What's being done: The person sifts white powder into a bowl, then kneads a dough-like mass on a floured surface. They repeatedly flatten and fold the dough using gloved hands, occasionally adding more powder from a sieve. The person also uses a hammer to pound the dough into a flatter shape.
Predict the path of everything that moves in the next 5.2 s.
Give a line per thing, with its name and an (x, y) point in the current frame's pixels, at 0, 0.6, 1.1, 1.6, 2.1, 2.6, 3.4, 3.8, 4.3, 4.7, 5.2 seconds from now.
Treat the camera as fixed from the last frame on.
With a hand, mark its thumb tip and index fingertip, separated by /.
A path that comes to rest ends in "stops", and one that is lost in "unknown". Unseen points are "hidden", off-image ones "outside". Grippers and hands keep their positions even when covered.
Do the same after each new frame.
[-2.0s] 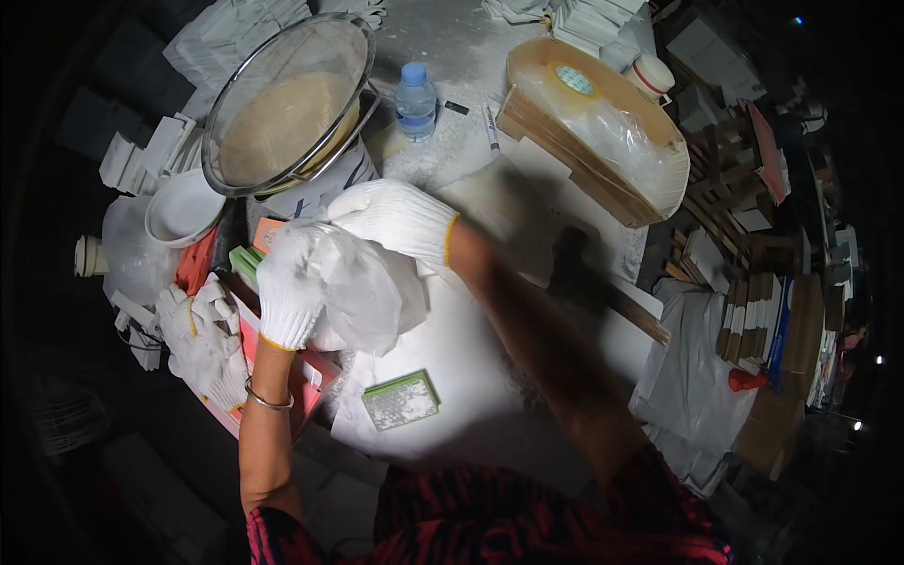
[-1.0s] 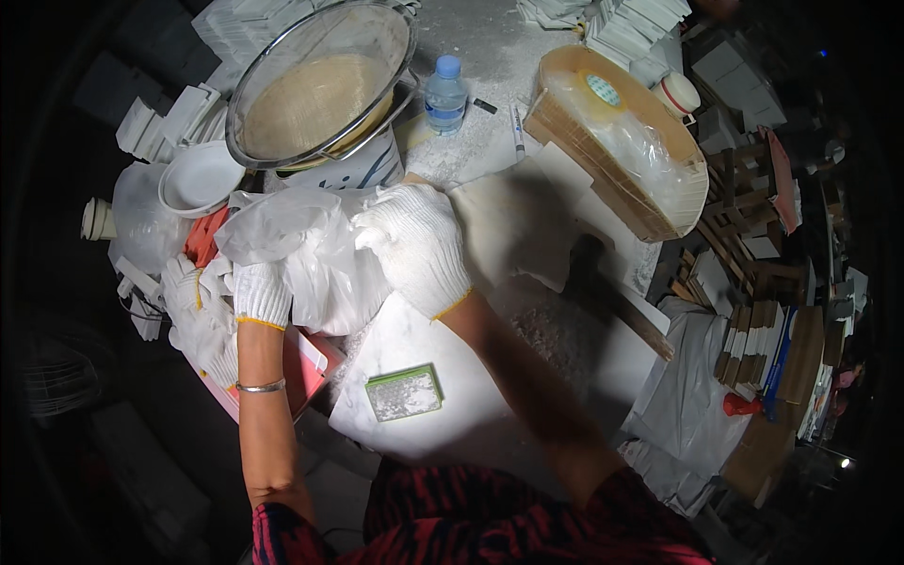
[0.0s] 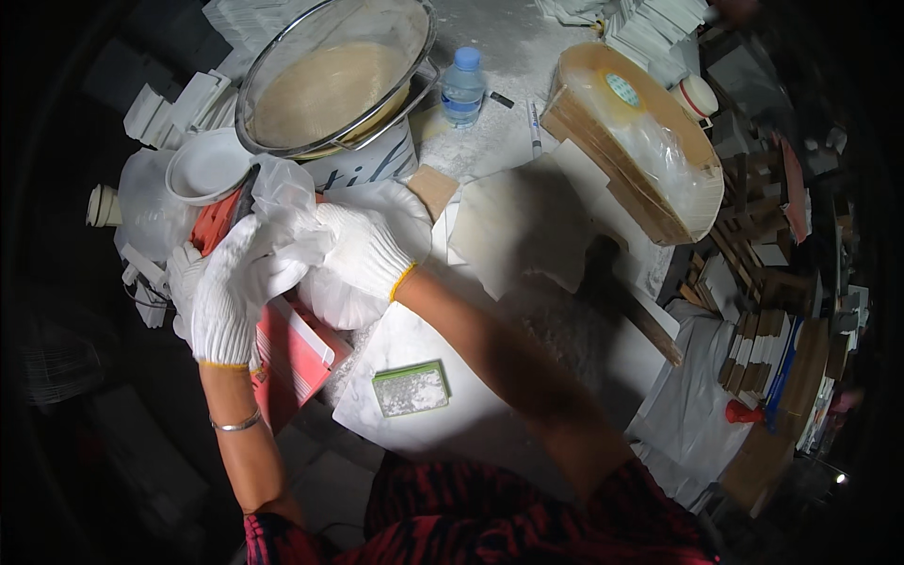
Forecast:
plastic bag of white powder: (346, 268) (360, 275) (361, 250) (348, 258) (359, 258) (352, 255) (370, 264) (372, 270) (397, 256) (392, 266) (380, 270)
small dusty green box: (411, 388) (411, 388) (411, 388) (411, 388) (411, 388) (411, 388) (411, 388) (411, 388) (411, 388) (395, 388) (400, 373)
crumpled white work glove: (223, 275) (223, 275) (223, 275) (223, 275) (223, 275) (226, 269) (358, 229) (367, 216) (379, 222) (391, 221) (375, 211)
left hand: (244, 234)/(252, 213) (328, 263)/(307, 213) (291, 225)/(299, 209) (372, 291)/(364, 259) (237, 301)/(202, 259) (230, 294)/(216, 291) (364, 267)/(353, 245) (358, 238)/(349, 239) (385, 268)/(367, 251) (391, 264)/(372, 241) (360, 279)/(357, 248)
right hand: (307, 250)/(312, 226) (333, 255)/(324, 239) (407, 253)/(390, 248) (358, 248)/(352, 238) (390, 270)/(363, 247) (390, 257)/(368, 232) (395, 272)/(396, 256) (397, 302)/(402, 290) (399, 323)/(405, 304) (416, 406)/(397, 358) (413, 401)/(403, 346)

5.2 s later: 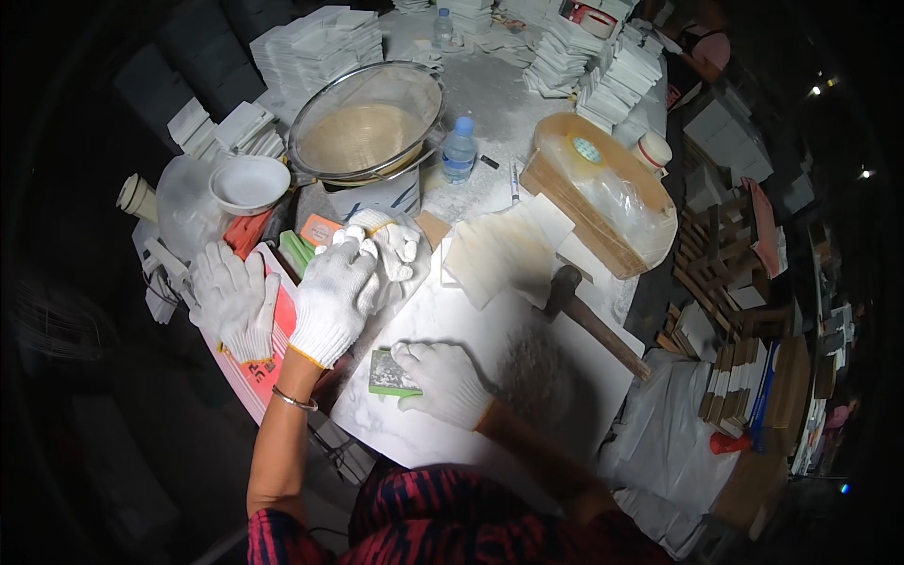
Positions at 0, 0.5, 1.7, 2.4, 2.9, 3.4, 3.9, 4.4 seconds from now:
small dusty green box: (395, 371) (399, 327) (342, 286) (339, 263) (340, 291) stops
wooden-handled hammer: (579, 308) (579, 308) (579, 308) (579, 308) (579, 308) (579, 308) (579, 308) (545, 296)
left hand: (370, 288)/(371, 262) (362, 312)/(363, 294) (368, 331)/(350, 331) (348, 295)/(325, 289) (314, 297)/(295, 309) (326, 308)/(319, 300) (435, 289)/(441, 298) (448, 258)/(469, 291)
right hand: (404, 404)/(399, 352) (396, 361)/(409, 302) (371, 308)/(360, 271) (387, 271)/(383, 246) (405, 275)/(400, 256) (406, 330)/(405, 304) (596, 331)/(609, 312) (590, 336)/(592, 313)

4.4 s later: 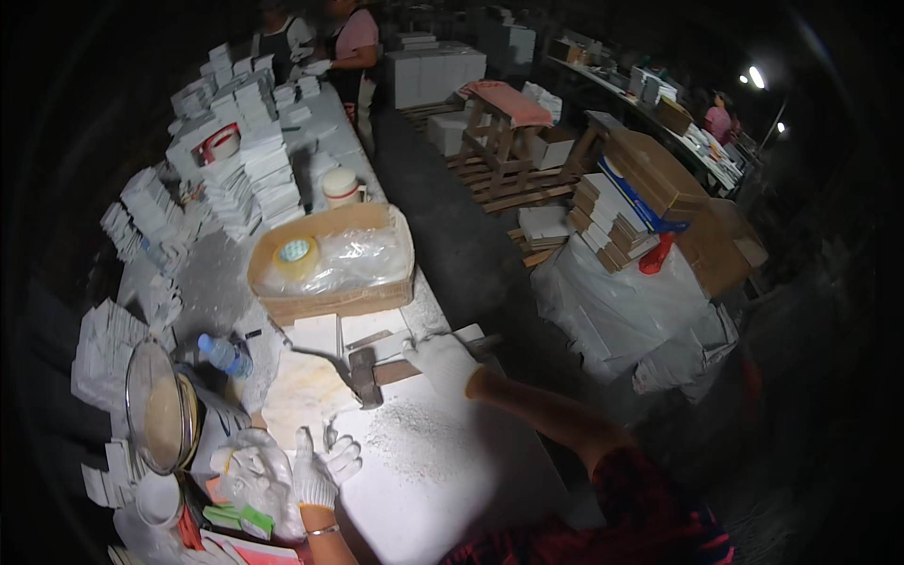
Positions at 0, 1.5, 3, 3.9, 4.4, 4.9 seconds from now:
wooden-handled hammer: (381, 374) (528, 453) (394, 499) (386, 522) (384, 502) (385, 512)
cream stone slab: (307, 398) (307, 403) (367, 522) (369, 507) (366, 514) (363, 504)
left hand: (294, 429)/(330, 432) (289, 431)/(312, 421) (398, 549)/outside (408, 537)/(340, 520) stops
right hand: (436, 365)/(420, 349) (521, 485)/(520, 480) (406, 514)/(409, 503) (400, 526)/(401, 518) (393, 522)/(390, 506) (402, 520)/(407, 510)

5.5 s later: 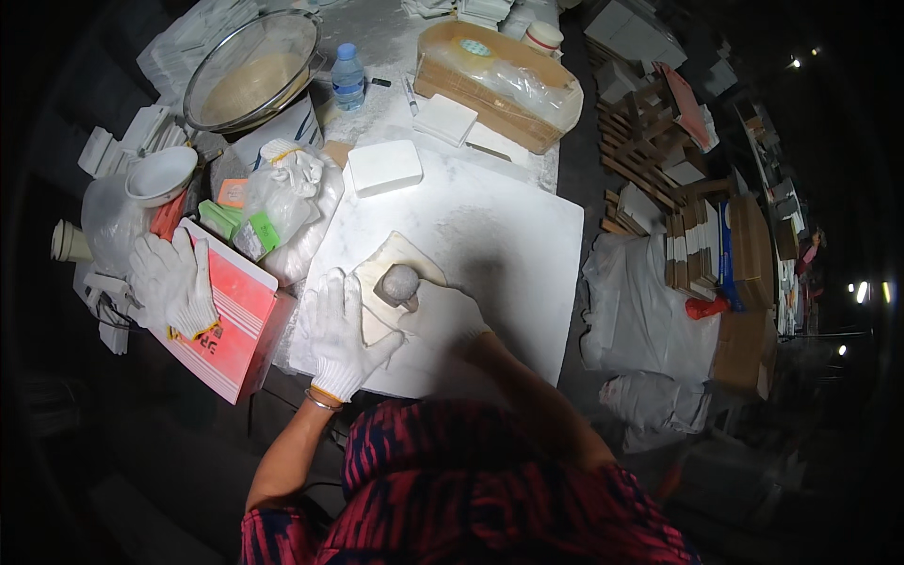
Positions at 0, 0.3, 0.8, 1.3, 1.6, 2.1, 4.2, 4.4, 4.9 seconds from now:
wooden-handled hammer: (398, 287) (431, 264) (518, 320) (521, 345) (514, 348) (513, 347) (422, 258) (436, 250) (470, 260)
cream stone slab: (391, 275) (392, 287) (415, 288) (384, 277) (386, 275) (377, 257) (383, 251) (384, 255) (396, 257)
left hand: (394, 338)/(349, 278) (389, 345)/(346, 282) (412, 346)/(410, 272) (431, 337)/(447, 300) (432, 332)/(448, 297) (424, 305)/(432, 271) (370, 253)/(359, 233) (368, 253)/(355, 232) (385, 249)/(369, 213)
right hand: (407, 311)/(415, 303) (424, 316)/(418, 298) (497, 348)/(502, 348) (502, 362)/(505, 361) (498, 363)/(509, 352) (492, 366)/(505, 353) (415, 293)/(425, 280) (427, 289)/(435, 274) (447, 289)/(460, 271)

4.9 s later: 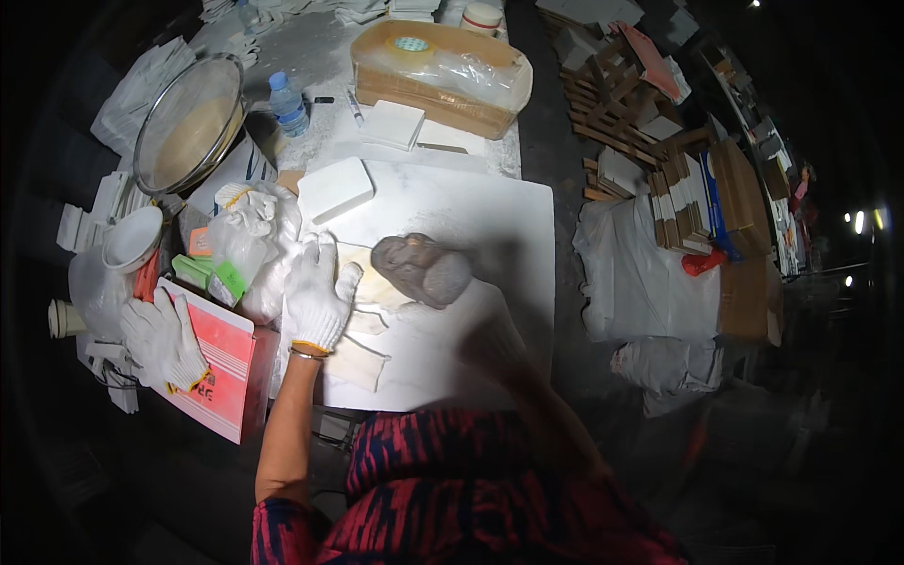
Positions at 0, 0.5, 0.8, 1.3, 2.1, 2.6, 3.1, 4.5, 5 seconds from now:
wooden-handled hammer: (421, 271) (431, 268) (499, 297) (512, 329) (513, 328) (512, 326) (517, 326) (423, 282) (430, 267)
cream stone slab: (362, 275) (360, 270) (357, 272) (362, 275) (345, 180) (333, 191) stops
wide cream stone shard: (355, 364) (355, 364) (355, 364) (355, 364) (355, 364) (360, 364) (373, 329) (348, 343) (341, 351)
narrow cream stone shard: (366, 322) (366, 322) (366, 322) (366, 322) (366, 322) (357, 315) (362, 316) (334, 323) (324, 332)
left hand: (349, 269)/(326, 237) (355, 267)/(327, 235) (365, 301)/(360, 233) (351, 305)/(367, 246) (356, 206)/(337, 155) (342, 400)/(357, 329) (416, 341)/(375, 282) (425, 300)/(379, 267) (416, 303)/(368, 273)
right hand: (401, 305)/(415, 283) (418, 311)/(433, 298) (479, 329)/(486, 327) (492, 348)/(495, 346) (497, 346)/(497, 346) (497, 344)/(497, 344) (499, 343)/(500, 345) (416, 308)/(426, 300) (404, 301)/(418, 282)

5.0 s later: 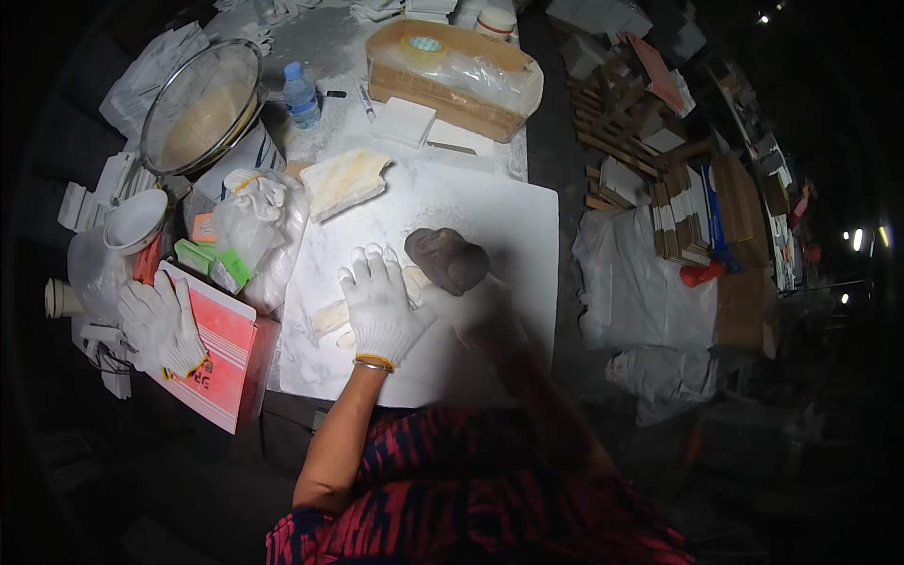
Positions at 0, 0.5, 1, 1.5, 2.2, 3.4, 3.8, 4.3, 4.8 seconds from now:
wooden-handled hammer: (446, 260) (458, 250) (454, 253) (449, 257) (452, 251) (450, 242) (420, 270) (430, 271) (443, 250)
right hand: (419, 291)/(433, 275) (440, 287)/(443, 263) (439, 289)/(442, 285) (440, 297)/(437, 286) (433, 289)/(443, 277) (432, 278)/(436, 261) (413, 292)/(424, 280) (426, 296)/(430, 286) (423, 286)/(430, 271)

